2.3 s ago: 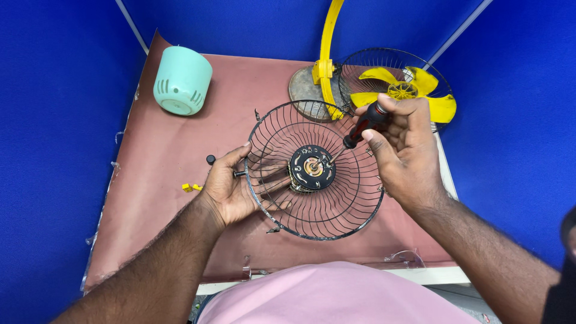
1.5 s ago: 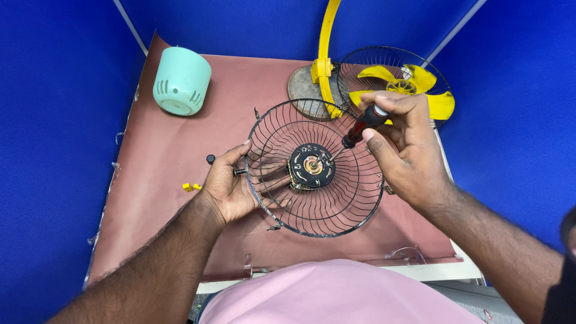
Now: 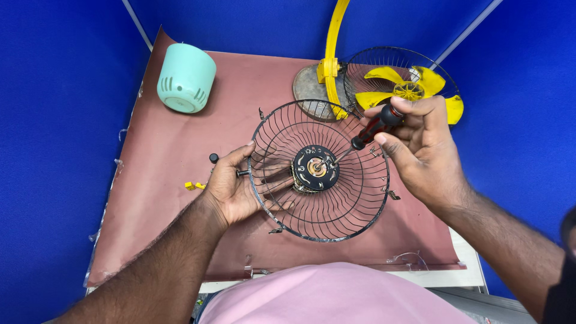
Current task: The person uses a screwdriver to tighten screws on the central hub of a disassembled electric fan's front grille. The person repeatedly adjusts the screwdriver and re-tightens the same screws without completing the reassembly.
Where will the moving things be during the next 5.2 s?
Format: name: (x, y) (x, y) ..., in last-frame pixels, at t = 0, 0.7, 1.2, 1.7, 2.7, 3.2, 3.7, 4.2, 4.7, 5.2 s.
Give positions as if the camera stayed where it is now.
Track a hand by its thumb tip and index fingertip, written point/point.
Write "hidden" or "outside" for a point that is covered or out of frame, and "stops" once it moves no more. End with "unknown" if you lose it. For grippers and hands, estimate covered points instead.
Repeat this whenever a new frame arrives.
right hand: (382, 137)/(396, 105) (376, 140)/(399, 110) (369, 138)/(391, 105) (378, 145)/(399, 115) (375, 144)/(401, 118) (372, 149)/(395, 123) (377, 149)/(404, 121) (375, 146)/(408, 119) (384, 143)/(409, 114) (381, 139)/(407, 112)

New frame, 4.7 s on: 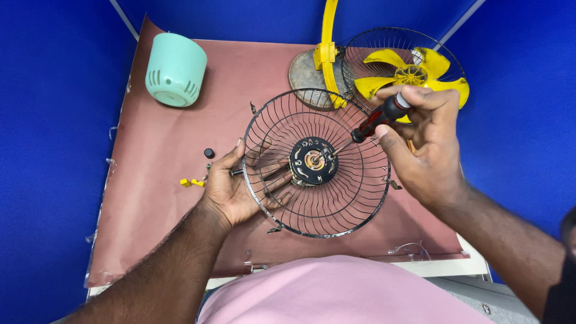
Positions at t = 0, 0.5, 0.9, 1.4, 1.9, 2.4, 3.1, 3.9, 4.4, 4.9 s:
red and black screwdriver: (365, 129) (365, 129) (366, 132) (364, 130) (366, 129) (365, 131) (376, 133) (433, 199) (411, 187) (405, 157)
left hand: (241, 139)/(271, 144) (241, 141)/(270, 145) (241, 141)/(271, 146) (239, 137)/(268, 141) (238, 138)/(271, 147) (240, 138)/(272, 146) (237, 139)/(267, 145) (249, 98)/(244, 97) (315, 158)/(310, 158) (323, 157)/(312, 165)
right hand: (383, 133)/(409, 102) (380, 129)/(407, 99) (375, 132)/(409, 106) (372, 129)/(404, 102) (378, 121)/(408, 94) (372, 132)/(404, 109) (392, 118)/(432, 97) (440, 213)/(434, 214) (412, 203)/(425, 201) (397, 179)/(406, 172)

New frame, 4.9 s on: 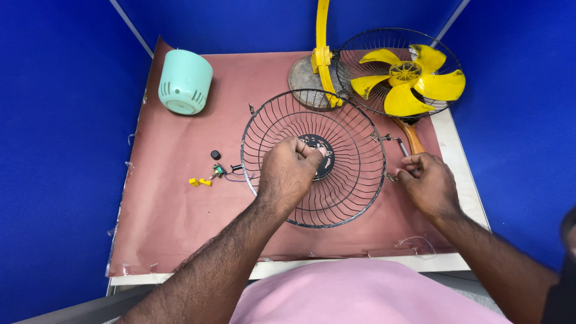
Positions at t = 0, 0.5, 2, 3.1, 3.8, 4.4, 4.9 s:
red and black screwdriver: (406, 154) (406, 154) hidden (426, 168) (413, 162) (407, 162) (413, 155)
small dark screw: hidden hidden (400, 127) (329, 120) (320, 149) (315, 155) (328, 184)
left hand: (321, 153)/(311, 162) (309, 151)/(301, 158) (392, 129)/(400, 122) (321, 125)/(329, 122) (308, 145)/(312, 155) (306, 149)/(309, 161) (323, 189)/(325, 185)
right hand: (398, 172)/(407, 164) (389, 170)/(391, 171) (402, 126)/(389, 136) (446, 182)/(444, 181) (441, 183)/(434, 156) (435, 176)/(433, 156) (442, 146)/(461, 115)

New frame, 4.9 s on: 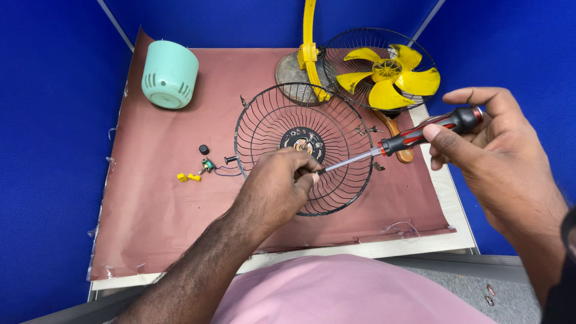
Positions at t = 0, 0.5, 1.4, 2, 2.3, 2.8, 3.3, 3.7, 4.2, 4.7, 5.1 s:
red and black screwdriver: (402, 141) (372, 131) (316, 103) (310, 108) (305, 107) (299, 107) (298, 102) (301, 104) (302, 104) (296, 101) (294, 105)
left hand: (315, 176)/(317, 173) (301, 164)/(308, 159) (285, 159)/(282, 142) (242, 145)/(210, 144) (240, 162)/(250, 160) (247, 155)/(256, 162) stops
right hand: (430, 131)/(447, 102) (390, 130)/(406, 94) (316, 110)/(315, 79) (311, 117)/(309, 81) (305, 112)/(303, 79) (307, 107)/(297, 70) (307, 100)/(312, 68) (307, 99)/(318, 74) (300, 101)/(317, 76) (300, 105)/(307, 75) (305, 108)/(305, 76)

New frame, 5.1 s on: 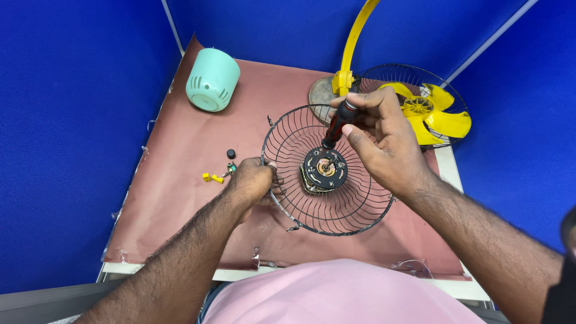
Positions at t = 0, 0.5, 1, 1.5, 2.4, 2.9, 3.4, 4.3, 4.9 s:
right hand: (346, 132)/(353, 103) (351, 129)/(362, 105) (347, 135)/(355, 111) (349, 135)/(357, 109) (341, 132)/(361, 110) (340, 136)/(363, 115) (340, 135)/(355, 115) (353, 133)/(358, 106) (339, 133)/(351, 105)

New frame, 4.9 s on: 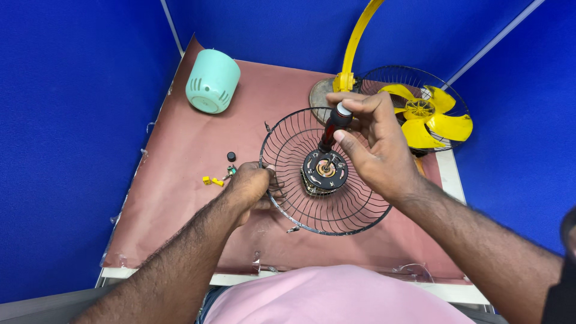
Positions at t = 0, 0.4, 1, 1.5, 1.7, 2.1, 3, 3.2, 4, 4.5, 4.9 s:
red and black screwdriver: (331, 131) (333, 134) (327, 133) (329, 138) (327, 134) (325, 133) (326, 139) (331, 145) (338, 145) (326, 142) (323, 147)
right hand: (337, 135)/(349, 107) (332, 142)/(352, 117) (337, 141)/(346, 116) (327, 147)/(347, 124) (329, 145)/(344, 117) (331, 147)/(342, 120) (333, 150)/(335, 128) (327, 155)/(336, 131) (330, 150)/(344, 123) (334, 147)/(335, 123) (327, 155)/(335, 130)

